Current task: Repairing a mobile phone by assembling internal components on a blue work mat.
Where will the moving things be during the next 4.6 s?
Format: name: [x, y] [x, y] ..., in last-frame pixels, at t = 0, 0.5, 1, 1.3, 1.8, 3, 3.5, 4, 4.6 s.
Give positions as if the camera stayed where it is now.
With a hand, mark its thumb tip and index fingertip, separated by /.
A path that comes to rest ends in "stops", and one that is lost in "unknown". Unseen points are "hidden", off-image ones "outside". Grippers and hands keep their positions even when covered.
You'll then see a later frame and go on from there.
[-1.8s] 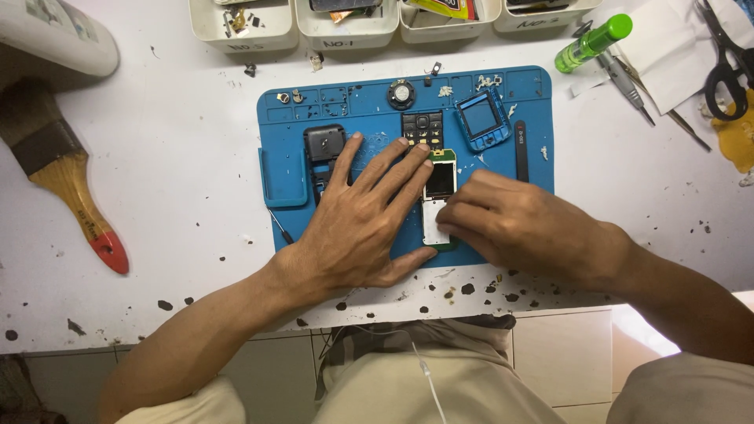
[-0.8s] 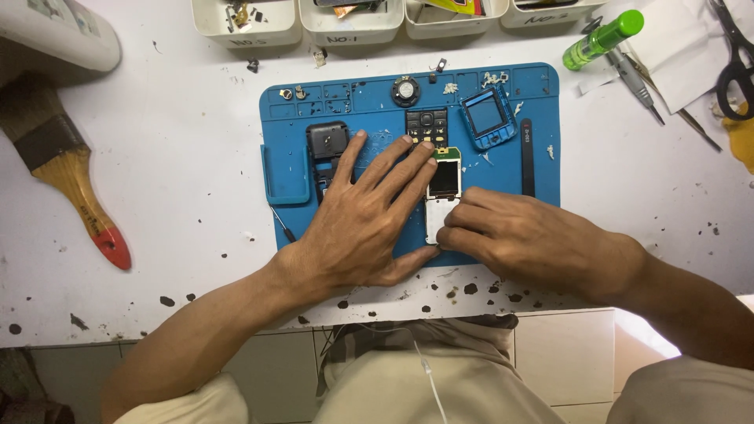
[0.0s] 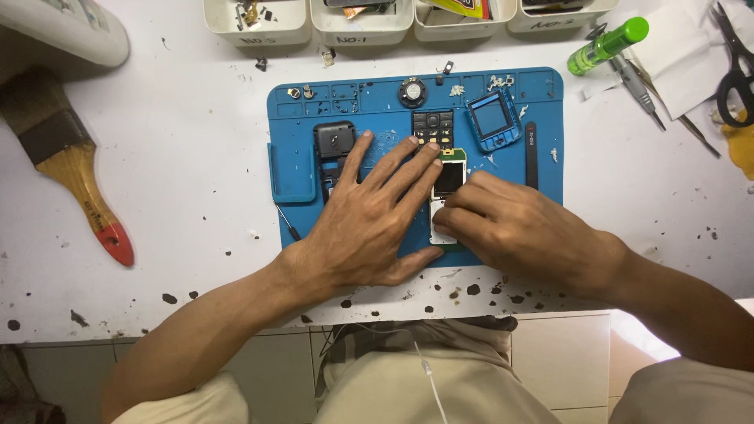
right hand: [444, 230]/[442, 218] [436, 218]/[441, 211] [437, 216]/[449, 215] [435, 221]/[447, 217] [436, 210]/[443, 202] [435, 226]/[447, 221] [435, 213]/[443, 205] [432, 209]/[437, 200] [437, 211]/[438, 206]

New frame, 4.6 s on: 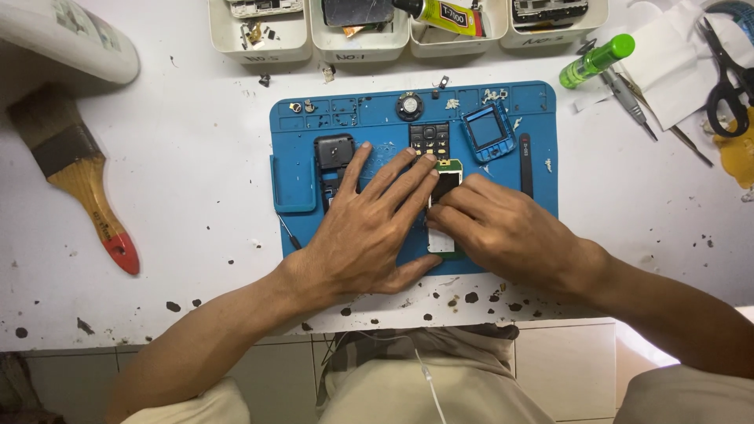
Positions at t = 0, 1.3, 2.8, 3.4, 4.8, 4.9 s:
small white tissue wad: hidden hidden hidden hidden [527, 159] [544, 142]
left hand: [440, 261]/[438, 174] [442, 256]/[438, 175] [443, 258]/[436, 174] [439, 260]/[438, 174] [443, 277]/[449, 174] [428, 249]/[451, 174]
right hand: [435, 219]/[436, 215] [449, 242]/[440, 248] [442, 238]/[436, 239] [438, 230]/[442, 224] [538, 161]/[527, 151] [554, 141]/[544, 134]

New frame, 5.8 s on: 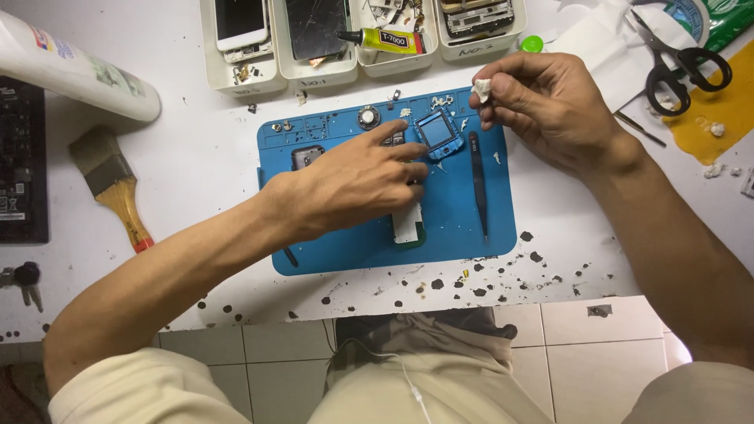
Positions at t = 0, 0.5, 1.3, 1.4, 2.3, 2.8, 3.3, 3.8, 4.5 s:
green phone circuit board with screen and white keypad sheet: [406, 207] [405, 213] [389, 215] stops
small white tissue wad: [481, 90] [479, 94] [446, 135] [442, 139] [422, 209] [421, 204] hidden hidden hidden
left hand: [398, 201]/[401, 195] [378, 200]/[401, 187] [376, 236]/[377, 205] [377, 236]/[377, 204] [379, 225]/[388, 208] stops
right hand: [494, 84]/[477, 82] [490, 90]/[475, 86] [452, 133]/[443, 129] [450, 137]/[441, 132] [435, 220]/[421, 207] [424, 209]/[421, 199] [428, 227]/[419, 217] [429, 223]/[423, 213] [432, 235]/[423, 221]

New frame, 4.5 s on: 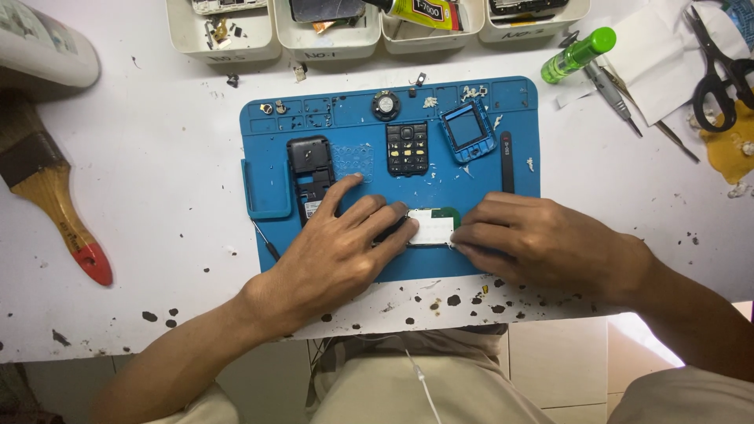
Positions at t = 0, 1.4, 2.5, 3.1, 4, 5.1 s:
small white tissue wad: hidden [452, 220] [452, 234] [453, 218] [450, 244] hidden
right hand: [463, 257]/[453, 240] [461, 234]/[452, 217] [461, 241]/[453, 229] [462, 228]/[455, 214] [466, 256]/[452, 246] [463, 249]/[456, 239]

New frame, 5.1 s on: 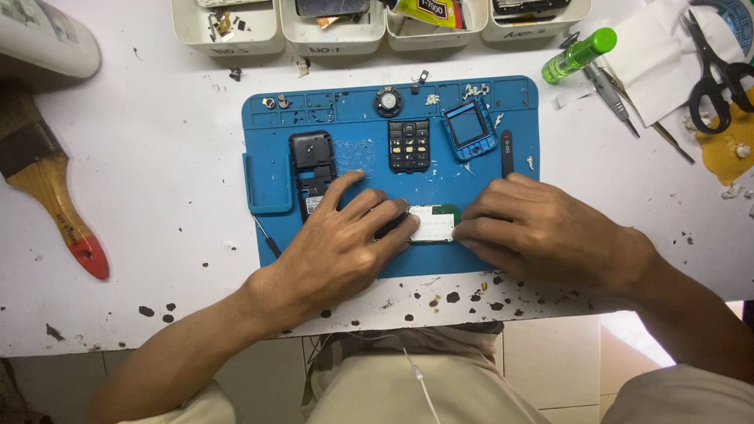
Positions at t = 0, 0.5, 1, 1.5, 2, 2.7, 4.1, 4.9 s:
right hand: [464, 244]/[457, 234] [453, 251]/[444, 241] [448, 251]/[442, 243] [451, 257]/[447, 244] [440, 252]/[435, 244] [436, 250]/[440, 244] [455, 228]/[453, 214] [450, 216]/[443, 206]

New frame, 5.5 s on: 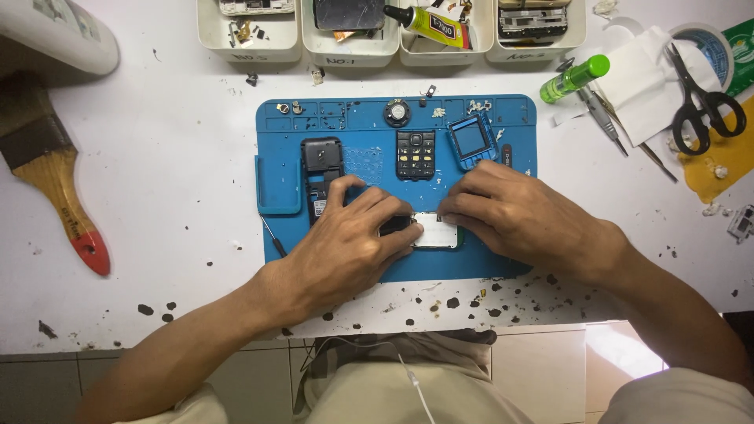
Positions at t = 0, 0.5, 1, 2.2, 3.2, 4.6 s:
small white tissue wad: [439, 217] [460, 203] [448, 218] [451, 209] [436, 218] [461, 223]
right hand: [452, 221]/[441, 208] [464, 213]/[461, 193] [455, 222]/[449, 208] [460, 221]/[452, 202] [441, 220]/[437, 209] [468, 225]/[465, 215]

